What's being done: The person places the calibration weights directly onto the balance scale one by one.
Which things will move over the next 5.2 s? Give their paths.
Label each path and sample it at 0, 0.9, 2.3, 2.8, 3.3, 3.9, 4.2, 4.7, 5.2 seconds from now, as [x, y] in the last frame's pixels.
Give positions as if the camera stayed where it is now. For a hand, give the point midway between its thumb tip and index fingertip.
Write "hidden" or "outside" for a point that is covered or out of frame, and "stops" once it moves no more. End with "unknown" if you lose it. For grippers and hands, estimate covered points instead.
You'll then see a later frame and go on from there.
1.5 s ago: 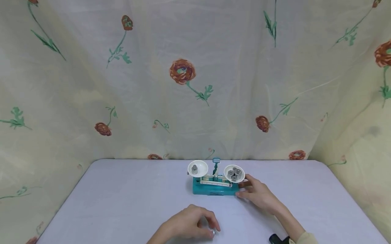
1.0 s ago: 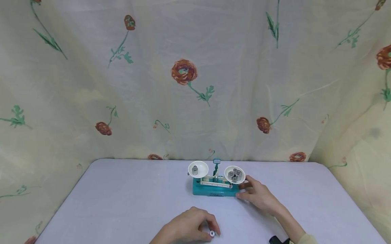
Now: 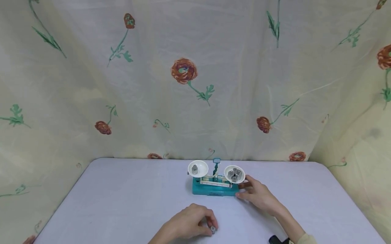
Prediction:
medium silver calibration weight: [213, 229] [213, 219] [206, 192] [203, 183] [201, 178] [200, 174] [200, 171] [200, 167] [201, 166]
left hand: [219, 223] [218, 215] [212, 188] [209, 179] [208, 175] [206, 170] [206, 169] [206, 164] [207, 162]

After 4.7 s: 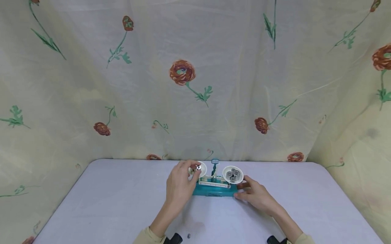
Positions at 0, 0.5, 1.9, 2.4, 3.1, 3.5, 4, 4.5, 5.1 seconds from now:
left hand: [204, 165] [205, 163] [205, 164] [205, 167] [200, 171] [202, 174] [207, 184] [205, 202] [200, 223]

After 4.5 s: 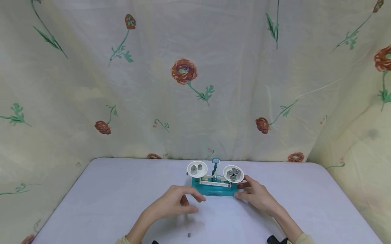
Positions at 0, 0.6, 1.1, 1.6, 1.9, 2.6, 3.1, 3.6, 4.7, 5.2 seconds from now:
small silver calibration weight: [189, 235] [189, 235] [189, 235] [189, 235] [191, 233] [195, 229] [199, 226] [201, 218] [201, 198] [198, 187]
left hand: [206, 201] [201, 222] [199, 228] [197, 227] [197, 226] [201, 222] [203, 219] [206, 214] [206, 196] [203, 183]

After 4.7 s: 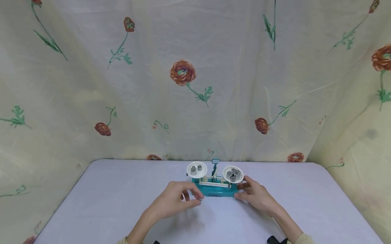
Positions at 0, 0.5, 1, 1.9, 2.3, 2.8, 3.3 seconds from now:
small silver calibration weight: [200, 199] [197, 187] [198, 176] [199, 170] stops
left hand: [206, 196] [203, 184] [203, 172] [206, 168] [206, 166] [206, 166] [202, 167]

